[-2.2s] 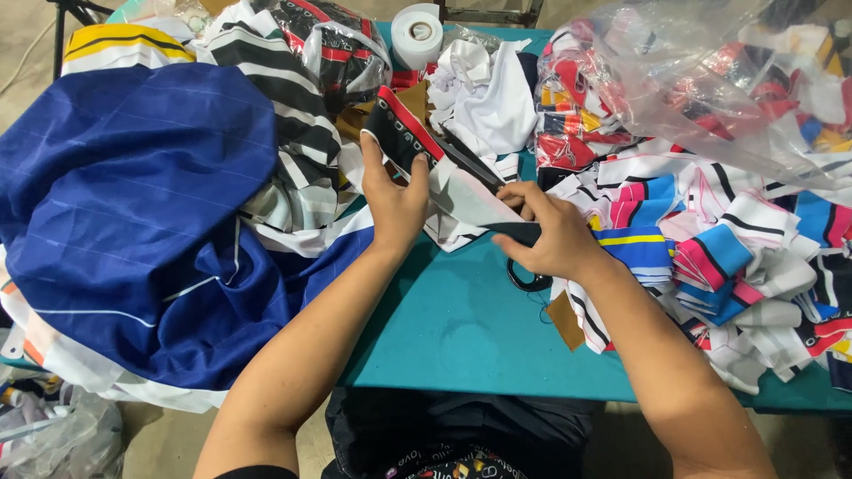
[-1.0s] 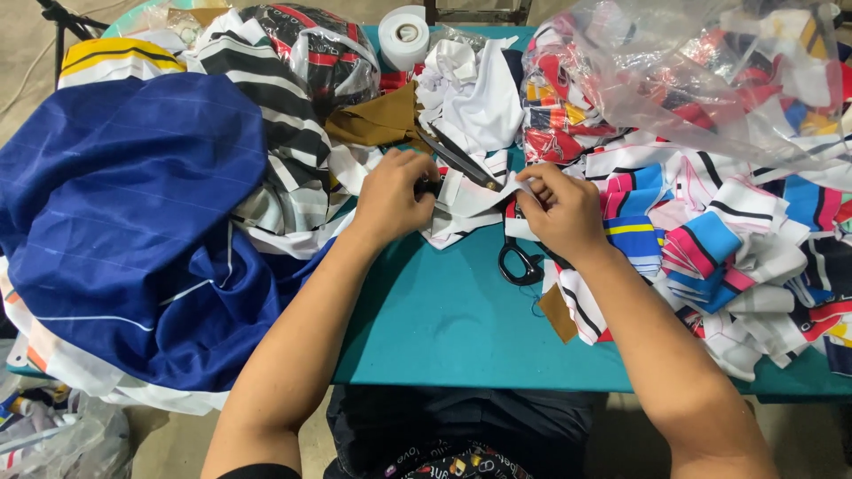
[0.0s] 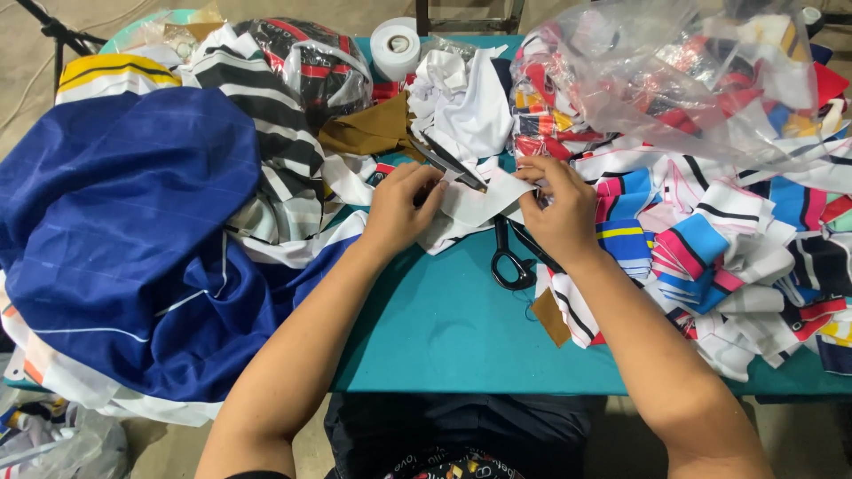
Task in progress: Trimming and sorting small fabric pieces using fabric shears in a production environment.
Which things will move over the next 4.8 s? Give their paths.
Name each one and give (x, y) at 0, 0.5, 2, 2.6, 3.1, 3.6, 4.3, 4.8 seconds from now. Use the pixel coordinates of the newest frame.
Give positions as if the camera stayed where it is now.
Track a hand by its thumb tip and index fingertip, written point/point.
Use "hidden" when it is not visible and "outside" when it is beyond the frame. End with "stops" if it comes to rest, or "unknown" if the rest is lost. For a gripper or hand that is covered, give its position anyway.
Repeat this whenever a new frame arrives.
black and red patterned fabric strip with white backing: (471, 201) (465, 206) (475, 197) (474, 218) (464, 215) (474, 222) stops
left hand: (439, 188)/(445, 182) (460, 194)/(458, 189) (445, 195)/(454, 180) (431, 171)/(430, 168) (456, 188)/(452, 185) (468, 193)/(460, 191) (487, 204)/(483, 190) (480, 199)/(483, 193)
right hand: (525, 184)/(519, 160) (483, 204)/(479, 200) (506, 191)/(497, 187) (529, 192)/(510, 198) (496, 207)/(489, 201) (489, 210)/(482, 215) (485, 199)/(498, 239) (483, 205)/(482, 179)

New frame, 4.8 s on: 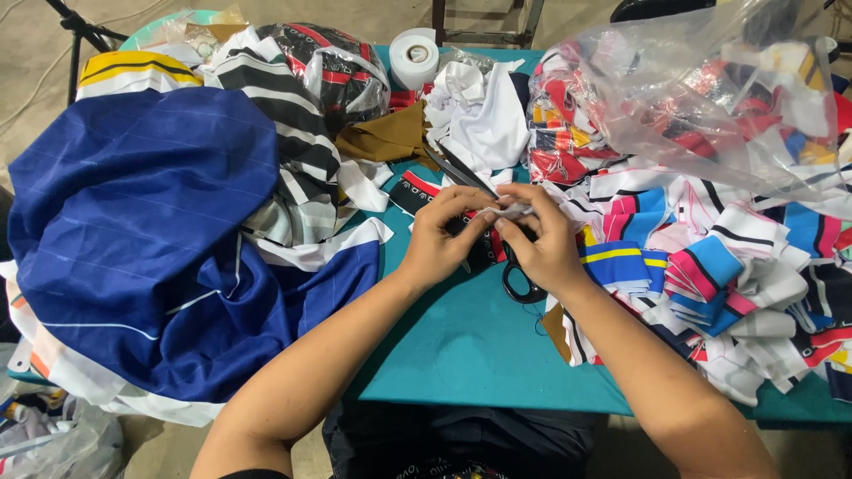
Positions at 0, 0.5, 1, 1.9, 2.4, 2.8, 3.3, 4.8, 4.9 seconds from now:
black and red patterned fabric strip with white backing: (490, 233) (489, 232) (488, 231) (491, 228) (491, 229) (490, 221) (505, 217) (550, 295) (537, 302)
left hand: (495, 211)/(499, 205) (495, 215)/(494, 208) (492, 212)/(492, 205) (490, 213)/(495, 204) (489, 214)/(496, 207) (489, 220)/(487, 201) (475, 214)/(479, 204) (431, 292)/(441, 305) (426, 305)/(437, 303)
right hand: (497, 218)/(497, 191) (503, 211)/(495, 204) (500, 212)/(495, 208) (513, 204)/(508, 203) (507, 209)/(503, 206) (522, 204)/(520, 199) (557, 203)/(550, 199) (671, 296)/(687, 341) (668, 303)/(665, 295)

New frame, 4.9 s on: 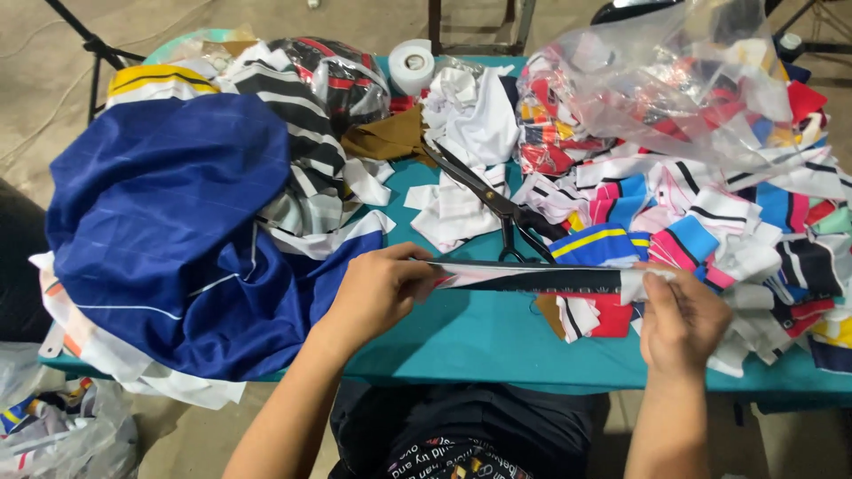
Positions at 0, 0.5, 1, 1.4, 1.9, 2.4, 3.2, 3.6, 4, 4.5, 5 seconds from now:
black and red patterned fabric strip with white backing: (530, 278) (454, 287) (492, 292) (503, 277) (514, 288) (482, 296) (458, 299) (465, 300) (465, 301) (475, 290) (476, 297)
left hand: (427, 283)/(438, 281) (357, 255)/(371, 243) (395, 292)/(401, 318) (416, 281)/(407, 283) (422, 296)/(412, 269) (422, 297)/(417, 273) (426, 295)/(422, 282) (428, 299)/(408, 285) (426, 305)/(415, 284) (427, 292)/(440, 280) (433, 292)/(448, 287)
right hand: (649, 275)/(647, 268) (541, 288)/(537, 283) (605, 267)/(598, 265) (623, 267)/(621, 263) (616, 268)/(622, 263) (556, 266)/(555, 259) (495, 296)/(488, 264) (508, 290)/(521, 300) (504, 291)/(512, 295) (517, 292)/(512, 276) (518, 291)/(504, 285)

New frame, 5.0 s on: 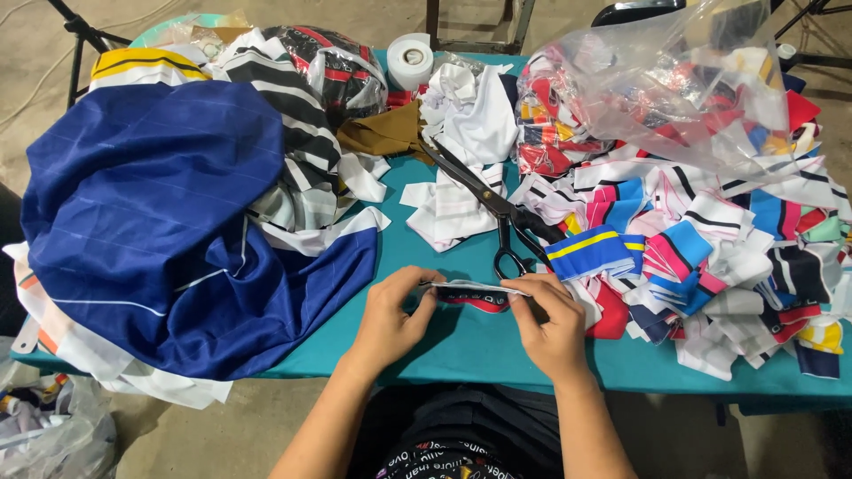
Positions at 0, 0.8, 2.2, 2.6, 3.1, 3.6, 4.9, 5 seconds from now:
black and red patterned fabric strip with white backing: (471, 295) (508, 220) (487, 225) (481, 209) (476, 200) (475, 200) (483, 218) (485, 215)
left hand: (428, 289)/(444, 285) (481, 245)/(490, 212) (477, 220)/(484, 214) (472, 209)/(483, 202) (471, 207)/(482, 202) (471, 193)/(478, 197) (478, 225)/(482, 205) (475, 225)/(472, 203)
right hand: (515, 290)/(500, 284) (531, 195)/(527, 180) (519, 231)/(513, 198) (498, 197)/(501, 181) (482, 218)/(487, 197) (484, 209)/(481, 211) (492, 205)/(489, 200) (499, 203)/(497, 195)

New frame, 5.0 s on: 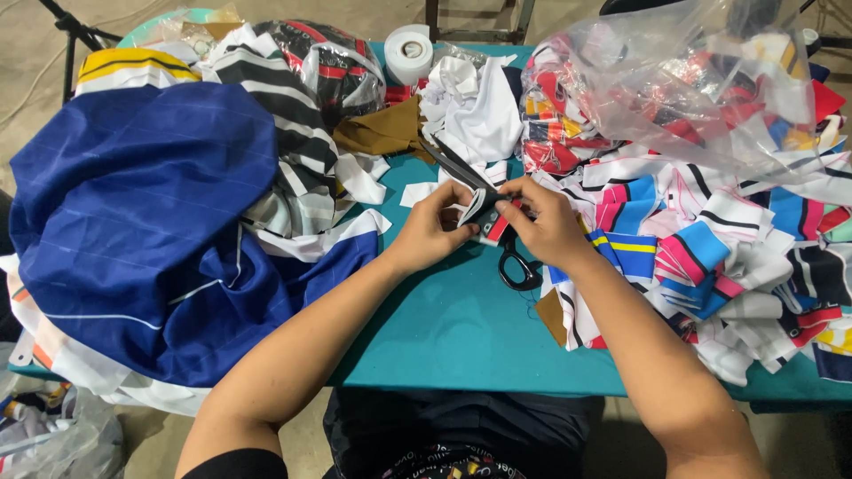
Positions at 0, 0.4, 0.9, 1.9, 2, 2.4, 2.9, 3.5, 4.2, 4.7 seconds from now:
left hand: (477, 228)/(473, 205) (489, 234)/(488, 190) (467, 203)/(469, 194) (470, 231)/(476, 220) (473, 233)/(479, 220) (481, 222)/(481, 214) (480, 225)/(484, 217) (473, 223)/(479, 211) (478, 220)/(487, 208) (475, 204)/(481, 211)
right hand: (502, 204)/(500, 195) (491, 218)/(488, 210) (491, 218)/(497, 217) (481, 235)/(482, 213) (479, 229)/(478, 218) (489, 227)/(482, 220) (494, 222)/(486, 211) (492, 225)/(483, 209) (497, 216)/(478, 212) (499, 210)/(478, 210)

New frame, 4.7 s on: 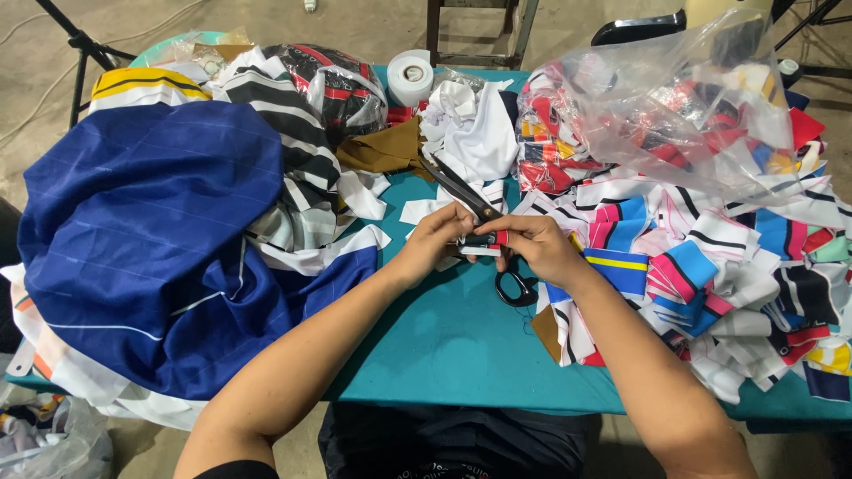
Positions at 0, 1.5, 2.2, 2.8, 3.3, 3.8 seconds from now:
black and red patterned fabric strip with white backing: (483, 242) (496, 232) (510, 216) (531, 218) (710, 82) hidden
left hand: (475, 223)/(481, 229) (478, 222)/(479, 233) (501, 203)/(495, 215) (506, 208)/(508, 216) (522, 232)/(514, 238) (523, 240)/(534, 227)
right hand: (499, 229)/(479, 229) (493, 237)/(488, 222) (515, 218)/(512, 203) (542, 225)/(552, 219) (772, 153)/(792, 149) (629, 260)/(646, 240)

